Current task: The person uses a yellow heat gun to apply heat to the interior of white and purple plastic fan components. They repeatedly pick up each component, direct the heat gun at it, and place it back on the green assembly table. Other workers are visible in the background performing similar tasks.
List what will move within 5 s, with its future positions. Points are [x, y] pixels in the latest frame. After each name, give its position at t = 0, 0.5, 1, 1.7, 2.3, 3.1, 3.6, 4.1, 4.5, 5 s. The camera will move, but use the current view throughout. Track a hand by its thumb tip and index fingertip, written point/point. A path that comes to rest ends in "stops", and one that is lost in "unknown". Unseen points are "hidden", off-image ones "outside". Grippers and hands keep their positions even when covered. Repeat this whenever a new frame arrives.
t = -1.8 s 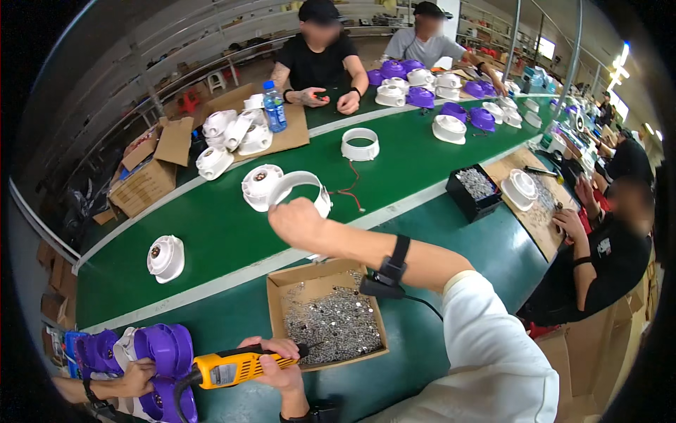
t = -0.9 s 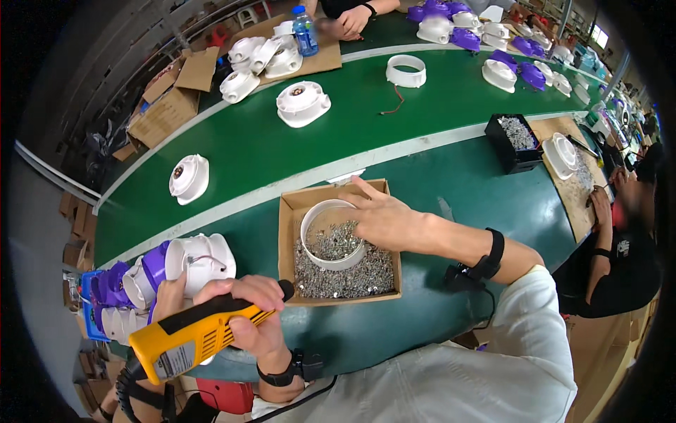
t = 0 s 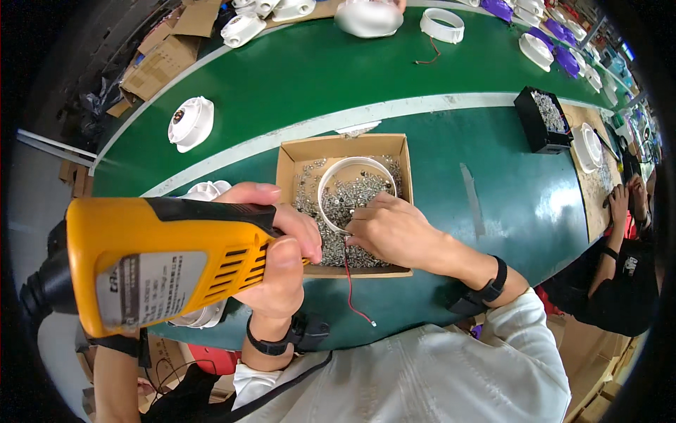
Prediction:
yellow electric hand tool: [174, 262] [193, 230] [191, 214] [195, 242] [208, 231] [193, 283] [198, 289] [231, 270] [204, 278] hidden
white plastic ring with red wire: [356, 195] [359, 197] [356, 198] [359, 199] [359, 197] [360, 198] [368, 150] [364, 66] [333, 38] [361, 38]
left hand: [291, 242]/[255, 180] [307, 221]/[276, 168] [322, 214]/[292, 171] [312, 231]/[290, 161] [343, 225]/[317, 170] [242, 277]/[236, 216] [218, 276]/[219, 236] [211, 263]/[224, 236] [225, 267]/[223, 234] [213, 260]/[253, 260]
right hand: [354, 244]/[363, 236] [355, 246]/[366, 240] [357, 248]/[366, 242] [358, 247]/[366, 244] [362, 246]/[364, 245] [349, 250]/[356, 233] [343, 179]/[360, 171] [319, 71]/[335, 69] [336, 52]/[338, 39] [305, 193]/[305, 187]

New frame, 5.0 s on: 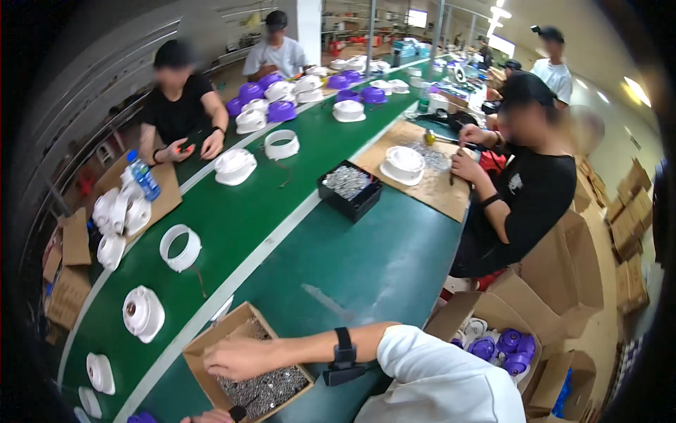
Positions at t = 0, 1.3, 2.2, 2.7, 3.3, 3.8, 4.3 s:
purple plastic ring with red wire: outside outside outside outside outside [110, 397] [200, 355]
left hand: outside outside/[193, 422] outside/[189, 408] outside outside outside outside
right hand: [216, 371]/[215, 366] [224, 364]/[216, 351] [232, 353]/[221, 339] [179, 398]/[161, 392] outside [131, 402]/[125, 396] [238, 349]/[230, 343]

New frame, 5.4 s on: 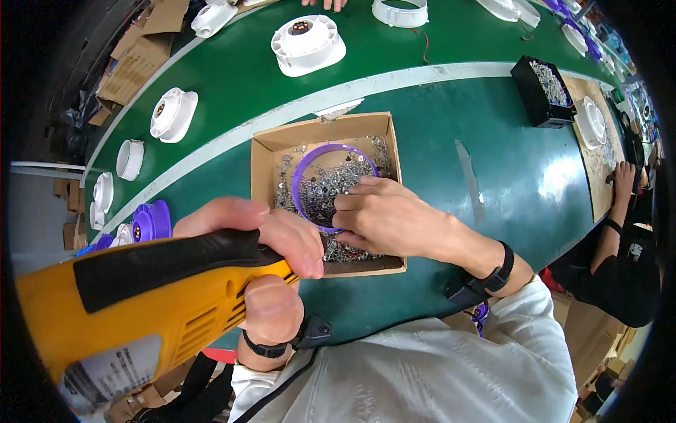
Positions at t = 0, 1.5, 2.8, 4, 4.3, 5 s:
yellow electric hand tool: [148, 312] [128, 304] [141, 339] [200, 323] [193, 326] [202, 320]
purple plastic ring with red wire: [335, 187] [334, 192] [331, 196] [352, 187] [353, 188] [362, 89]
left hand: [273, 313]/[235, 188] [248, 299]/[254, 172] [364, 295]/[335, 218] [236, 308]/[222, 261] [224, 313]/[211, 265] [229, 311]/[217, 271]
right hand: [343, 241]/[355, 227] [362, 242]/[367, 228] [362, 247]/[371, 239] [365, 240]/[353, 226] [354, 250]/[345, 227] [328, 84]/[318, 80]

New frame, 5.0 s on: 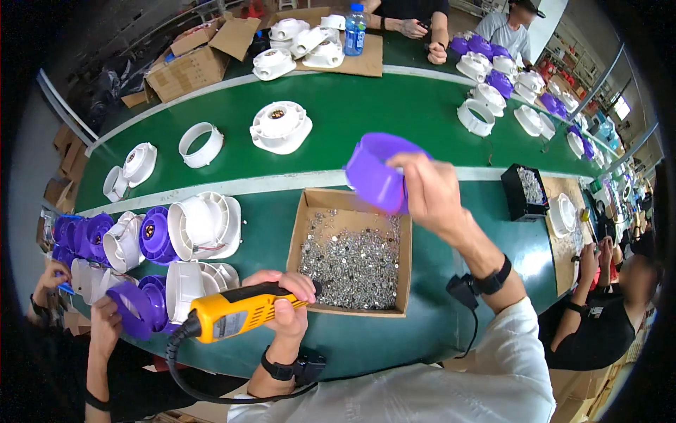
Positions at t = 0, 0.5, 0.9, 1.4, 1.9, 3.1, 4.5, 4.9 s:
yellow electric hand tool: [243, 311] [249, 312] [258, 317] [263, 314] [259, 314] [271, 265] [296, 223] [303, 241]
purple plastic ring with red wire: [387, 172] [373, 110] [397, 114] stops
white plastic ring with red wire: [193, 226] [193, 226] [193, 226] [195, 196] [224, 120] [358, 248] [356, 250] [353, 252]
left hand: [281, 306]/[270, 274] [294, 303]/[279, 272] [300, 308]/[286, 277] [306, 305]/[289, 276] [303, 307]/[287, 276] [364, 266]/[339, 223] [382, 252]/[351, 215] [385, 249]/[356, 204]
right hand: [398, 166]/[393, 162] [356, 122]/[352, 102] [234, 217]/[212, 212] [211, 227]/[204, 221] [229, 177]/[231, 163] [361, 292]/[365, 283] stops

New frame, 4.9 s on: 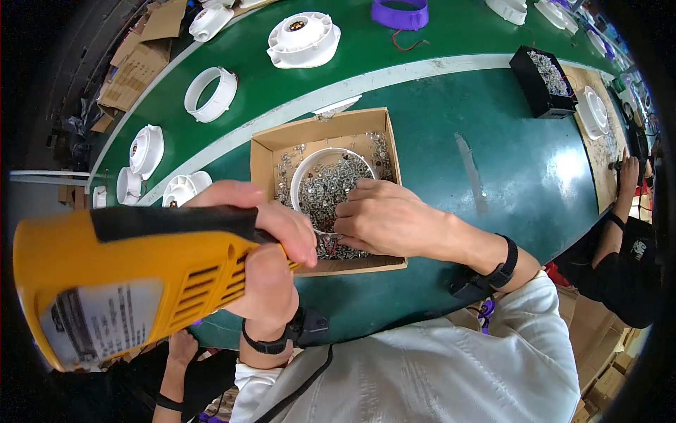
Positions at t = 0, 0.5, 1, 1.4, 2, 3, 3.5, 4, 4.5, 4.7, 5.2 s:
yellow electric hand tool: [137, 280] [152, 282] [155, 287] [153, 278] [147, 320] [216, 303] [224, 300] [230, 295] [229, 294] [230, 295] [216, 297]
white plastic ring with red wire: [333, 190] [334, 190] [335, 189] [333, 191] [335, 190] [311, 60] [302, 51] [335, 34] [364, 15] stops
white plastic ring with red wire: [210, 94] [210, 94] [210, 94] [210, 94] [210, 94] [210, 94] [210, 94] [210, 94] [210, 94] [210, 94] [288, 20]
left hand: [255, 248]/[243, 168] [249, 283]/[252, 175] [292, 274]/[276, 175] [329, 259]/[294, 186] [259, 296]/[226, 208] [246, 290]/[233, 251] [253, 284]/[238, 250] [259, 278]/[242, 248] [260, 278]/[243, 247] [259, 279]/[241, 249] [243, 282]/[228, 247]
right hand: [349, 243]/[357, 230] [349, 242]/[355, 231] [355, 235]/[357, 228] [358, 231]/[358, 227] [354, 239]/[356, 227] [279, 60]/[292, 59] [270, 40]/[285, 42] [311, 16]/[322, 19] [344, 5]/outside [323, 30]/[303, 16] [275, 45]/[278, 40]

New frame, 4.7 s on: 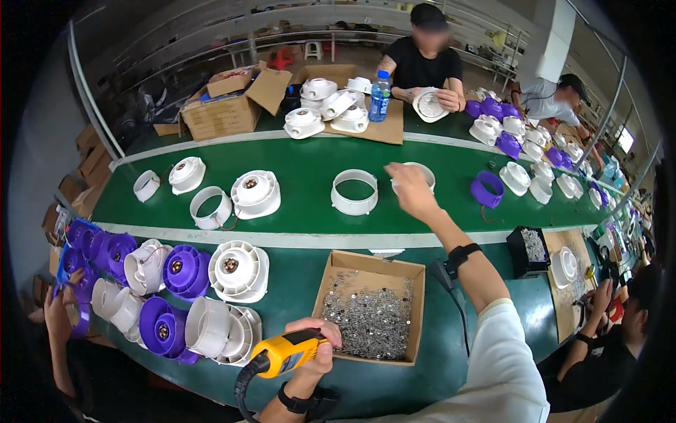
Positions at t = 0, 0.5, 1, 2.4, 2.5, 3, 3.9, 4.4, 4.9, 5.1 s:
yellow electric hand tool: [286, 353] [279, 349] [278, 358] [390, 289] [390, 281] [406, 274] [419, 287] [304, 336] [270, 357] [270, 357]
white plastic ring with red wire: [354, 191] [379, 156] [370, 304] [384, 298] [384, 298] [383, 300] [384, 301] [389, 299] [378, 308] [383, 293]
left hand: [326, 347]/[310, 322] [314, 345]/[302, 317] [300, 358]/[284, 312] [438, 304]/[417, 283] [438, 300]/[417, 281] [439, 294]/[414, 258] [466, 302]/[438, 270] [343, 335]/[327, 296] [311, 354]/[300, 319] [313, 352]/[301, 321]
right hand: [394, 189]/[387, 172] [376, 193]/[380, 191] [365, 339]/[361, 327] [388, 336]/[396, 331] [387, 335]/[395, 330] [388, 339]/[394, 333] [390, 337]/[392, 333] [390, 331]/[391, 321] [388, 306]/[378, 277] [401, 287]/[388, 271]

